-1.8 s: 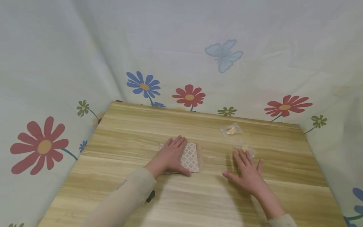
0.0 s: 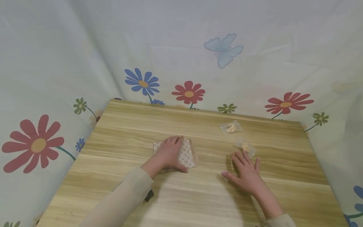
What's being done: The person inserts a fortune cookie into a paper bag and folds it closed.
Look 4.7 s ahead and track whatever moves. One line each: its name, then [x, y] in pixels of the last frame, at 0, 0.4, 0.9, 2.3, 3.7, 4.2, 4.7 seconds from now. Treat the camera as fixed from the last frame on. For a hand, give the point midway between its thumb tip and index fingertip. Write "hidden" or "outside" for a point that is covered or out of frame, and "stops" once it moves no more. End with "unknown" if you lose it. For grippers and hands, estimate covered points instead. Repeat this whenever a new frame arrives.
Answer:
patterned brown paper bag: [176, 156] [177, 155] [179, 154] [176, 156] [184, 156] stops
right hand: [222, 162] [222, 162] [222, 161] [216, 159] [242, 140] [239, 145] [234, 148]

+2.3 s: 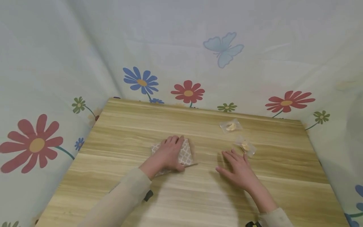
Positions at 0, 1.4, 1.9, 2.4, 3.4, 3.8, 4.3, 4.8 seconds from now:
patterned brown paper bag: [175, 156] [184, 155] [184, 155] [184, 155] [185, 154] [186, 153] [188, 151] [188, 151]
fortune cookie in clear wrapper: [245, 146] [246, 148] [243, 148] [239, 148] [229, 149] [225, 144] [213, 140] [207, 143]
left hand: [180, 151] [187, 152] [188, 152] [188, 152] [189, 151] [189, 150] [190, 148] [191, 146]
right hand: [215, 158] [241, 139] [239, 144] [234, 147] [226, 147] [223, 142] [212, 140] [206, 143]

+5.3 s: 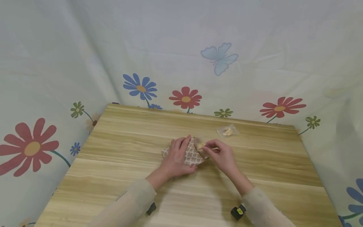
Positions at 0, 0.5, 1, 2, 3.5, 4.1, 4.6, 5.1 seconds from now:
right hand: [201, 146] [198, 146] [203, 145] [201, 144] [229, 132] [227, 127] [225, 124] [221, 125]

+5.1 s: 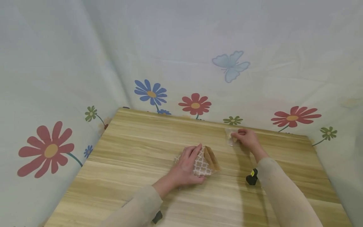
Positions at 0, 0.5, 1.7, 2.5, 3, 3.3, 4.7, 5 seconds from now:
patterned brown paper bag: [199, 163] [198, 164] [199, 162] [198, 160] [199, 161] [201, 161] [205, 158] [205, 161]
fortune cookie in clear wrapper: [233, 137] [228, 138] [221, 141] [219, 149] [216, 151] [215, 151] [212, 153] [212, 153]
left hand: [199, 160] [199, 160] [199, 158] [199, 156] [201, 156] [202, 156] [202, 152] [199, 145]
right hand: [230, 132] [224, 133] [219, 140] [215, 148] [213, 151] [211, 150] [214, 148] [214, 147]

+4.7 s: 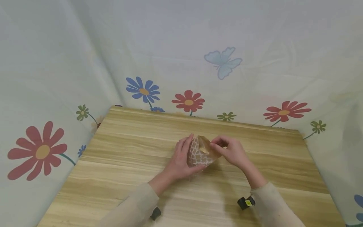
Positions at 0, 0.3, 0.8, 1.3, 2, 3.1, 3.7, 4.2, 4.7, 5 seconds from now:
patterned brown paper bag: [199, 155] [198, 158] [197, 161] [196, 163] [197, 166] [198, 167] [200, 163] stops
left hand: [195, 149] [192, 142] [194, 144] [193, 145] [195, 146] [194, 149] [193, 145] [191, 143] [190, 142] [195, 145]
right hand: [207, 145] [207, 144] [204, 145] [203, 145] [205, 146] [207, 145] [209, 152] [206, 148] stops

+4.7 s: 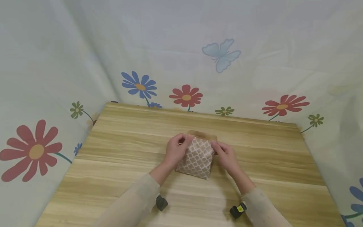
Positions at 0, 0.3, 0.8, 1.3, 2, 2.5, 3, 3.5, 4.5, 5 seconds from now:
patterned brown paper bag: [197, 156] [197, 158] [198, 161] [197, 162] [196, 162] [197, 165] [196, 163] stops
left hand: [189, 138] [193, 142] [193, 144] [194, 143] [190, 145] [195, 146] [194, 145] [190, 145] [185, 140] [187, 139]
right hand: [206, 144] [206, 144] [203, 146] [202, 147] [206, 151] [205, 151] [204, 150] [207, 150] [209, 146] [209, 146]

